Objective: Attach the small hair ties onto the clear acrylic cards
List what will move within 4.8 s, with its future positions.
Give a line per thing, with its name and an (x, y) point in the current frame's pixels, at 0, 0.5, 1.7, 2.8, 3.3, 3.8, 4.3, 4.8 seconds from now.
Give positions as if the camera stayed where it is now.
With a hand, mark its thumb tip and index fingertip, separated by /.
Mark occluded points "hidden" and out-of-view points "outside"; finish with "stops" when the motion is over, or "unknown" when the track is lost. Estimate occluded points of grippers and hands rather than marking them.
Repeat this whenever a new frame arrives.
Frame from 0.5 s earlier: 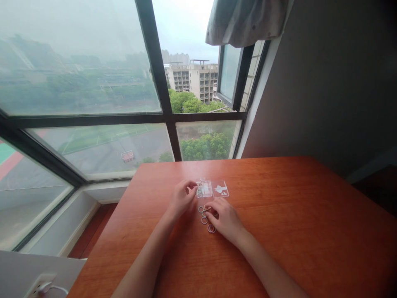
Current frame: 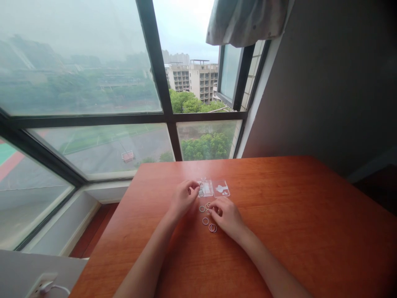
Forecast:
green hair tie: (209, 210) (215, 197) (200, 195) hidden hidden hidden hidden hidden
green hair tie: (202, 209) (202, 209) (202, 209) (200, 189) (201, 192) hidden hidden hidden
yellow hair tie: (216, 212) (216, 212) (216, 212) (216, 212) (216, 212) (216, 211) (217, 197) (213, 196)
left hand: (198, 188)/(199, 189) (213, 197)/(213, 200) (196, 198)/(197, 202) (198, 188)/(198, 191) (197, 187)/(198, 188) (197, 191)/(201, 189) (215, 198)/(214, 200) (211, 197)/(212, 200)
right hand: (212, 210)/(210, 212) (217, 197)/(217, 198) (217, 200)/(216, 202) (220, 204)/(218, 205) (221, 208)/(220, 211) (218, 211)/(218, 213) (220, 199)/(221, 202) (220, 199)/(220, 201)

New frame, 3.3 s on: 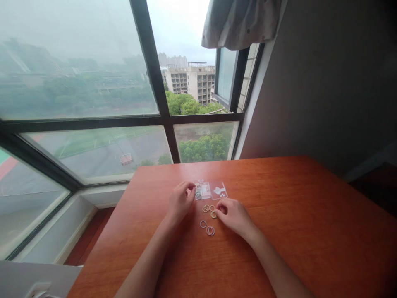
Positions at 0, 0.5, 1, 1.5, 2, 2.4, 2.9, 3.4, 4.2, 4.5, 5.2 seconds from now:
yellow hair tie: (213, 214) (214, 214) (215, 199) (210, 198) (199, 188) (198, 187) hidden hidden hidden hidden hidden
left hand: (194, 190)/(196, 190) (195, 193)/(199, 191) (212, 200)/(211, 203) (209, 199)/(209, 202) (198, 187)/(198, 188) (198, 187)/(199, 186) (197, 189)/(200, 186) (197, 190)/(200, 185) (199, 188)/(200, 187) (199, 191)/(201, 187) (199, 190)/(203, 184)
right hand: (219, 210)/(218, 213) (216, 213)/(216, 216) (218, 201)/(219, 204) (218, 201)/(217, 203) (218, 205)/(216, 207) (217, 207)/(216, 208) stops

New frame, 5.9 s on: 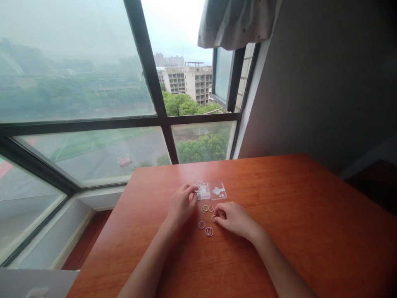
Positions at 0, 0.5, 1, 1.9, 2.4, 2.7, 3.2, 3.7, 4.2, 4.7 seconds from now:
yellow hair tie: (214, 219) (214, 201) (201, 186) hidden hidden hidden hidden hidden hidden hidden
yellow hair tie: (210, 209) (210, 209) (210, 209) (210, 209) (207, 210) (208, 216) (213, 198) (202, 188) (204, 188) hidden
left hand: (195, 194)/(199, 191) (211, 203)/(213, 204) (199, 188)/(201, 188) (199, 188)/(200, 187) (194, 190)/(196, 188) (194, 191)/(196, 189) (210, 199)/(211, 200) (200, 189)/(201, 190) (197, 187)/(197, 185) (194, 190)/(196, 189)
right hand: (216, 218)/(216, 219) (216, 203)/(216, 206) (216, 206)/(214, 206) (215, 208)/(214, 208) (211, 212)/(205, 209) (211, 215)/(208, 216) (216, 199)/(215, 201) (214, 203)/(212, 205) (206, 211)/(206, 209) (207, 213)/(208, 216)

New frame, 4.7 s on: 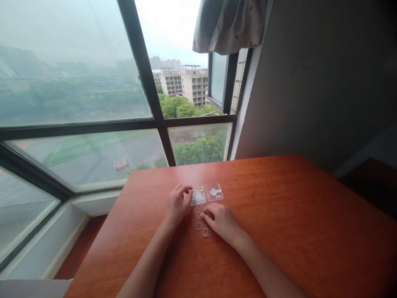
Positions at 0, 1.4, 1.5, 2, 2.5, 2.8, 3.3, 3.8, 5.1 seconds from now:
yellow hair tie: (202, 214) (196, 189) (196, 189) hidden hidden hidden hidden hidden hidden
yellow hair tie: (200, 215) (200, 215) (200, 215) (203, 218) (209, 198) (209, 200) (196, 189) hidden hidden
pink hair tie: (207, 233) (207, 233) (207, 233) (207, 233) (207, 233) (207, 233) (207, 233) (207, 232) (210, 201)
left hand: (192, 191)/(193, 191) (195, 189)/(196, 188) (194, 190)/(195, 188) (191, 190)/(194, 189) (206, 200)/(208, 201) (207, 202)/(209, 204) (195, 190)/(196, 189) (189, 192)/(192, 192) (207, 203)/(210, 205)
right hand: (204, 215)/(206, 218) (205, 213)/(206, 214) (204, 214)/(205, 214) (206, 217)/(205, 218) (212, 199)/(213, 203) (212, 201)/(212, 204) (209, 210)/(207, 213) (208, 224)/(204, 223) (212, 202)/(212, 205)

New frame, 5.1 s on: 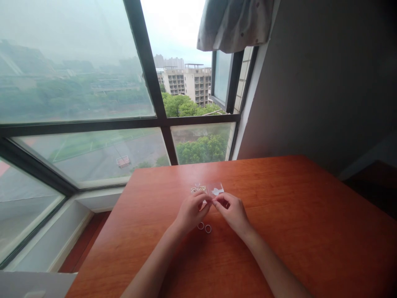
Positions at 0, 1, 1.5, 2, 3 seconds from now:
pink hair tie: (212, 200) (202, 199) stops
pink hair tie: (208, 228) (208, 228) (210, 229) (211, 212) (198, 196)
left hand: (209, 203)/(212, 204) (192, 193)/(194, 192) (192, 193)/(194, 192) (198, 195)/(202, 195) (197, 197)/(200, 197)
right hand: (215, 202)/(214, 205) (211, 228)/(211, 226) (212, 230)/(210, 228) (212, 212)/(213, 215) (210, 220)/(208, 222)

